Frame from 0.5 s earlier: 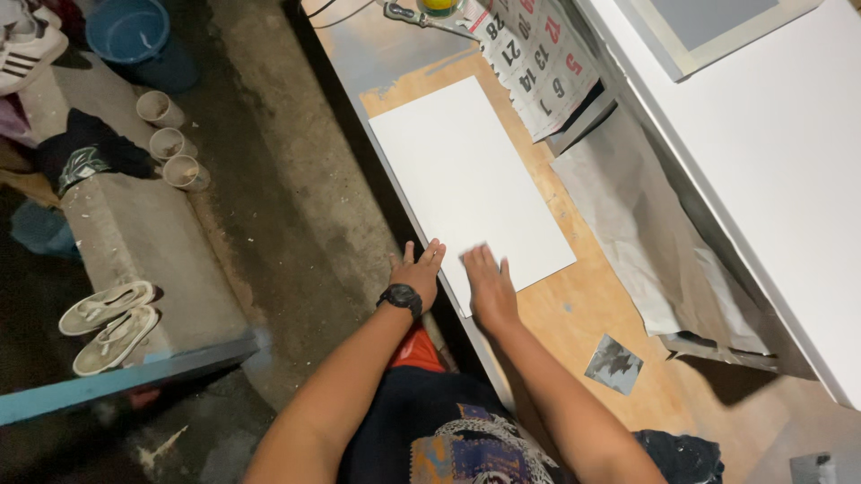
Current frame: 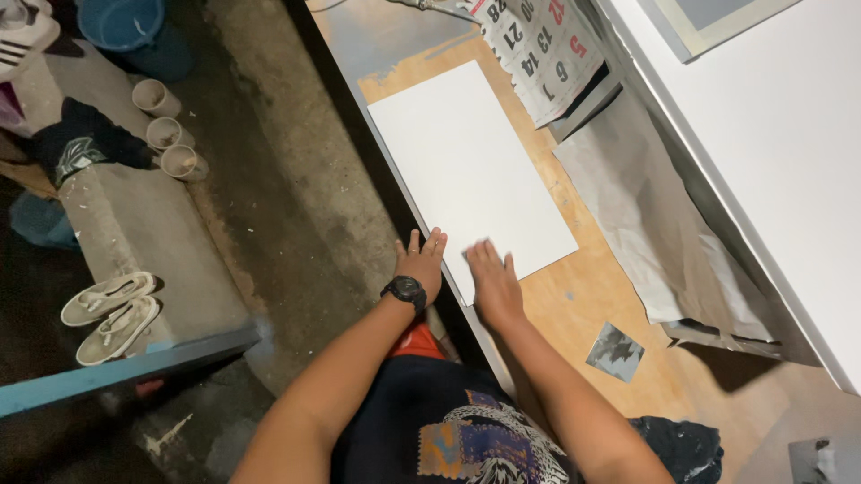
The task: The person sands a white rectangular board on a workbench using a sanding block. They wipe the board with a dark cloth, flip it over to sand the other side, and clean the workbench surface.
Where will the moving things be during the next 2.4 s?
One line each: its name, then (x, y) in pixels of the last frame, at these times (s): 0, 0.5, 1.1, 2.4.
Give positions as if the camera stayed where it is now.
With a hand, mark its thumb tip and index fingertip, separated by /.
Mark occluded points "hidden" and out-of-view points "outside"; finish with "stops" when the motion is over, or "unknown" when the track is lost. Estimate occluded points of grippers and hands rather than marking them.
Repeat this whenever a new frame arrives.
small flat sanding block: (482, 258) (487, 246) (491, 251) (458, 242)
left hand: (429, 276)/(447, 242) (434, 294)/(451, 262) (430, 296)/(451, 266) (437, 221)/(418, 184)
right hand: (487, 289)/(471, 257) (490, 273)/(476, 242) (495, 283)/(486, 247) (463, 275)/(449, 244)

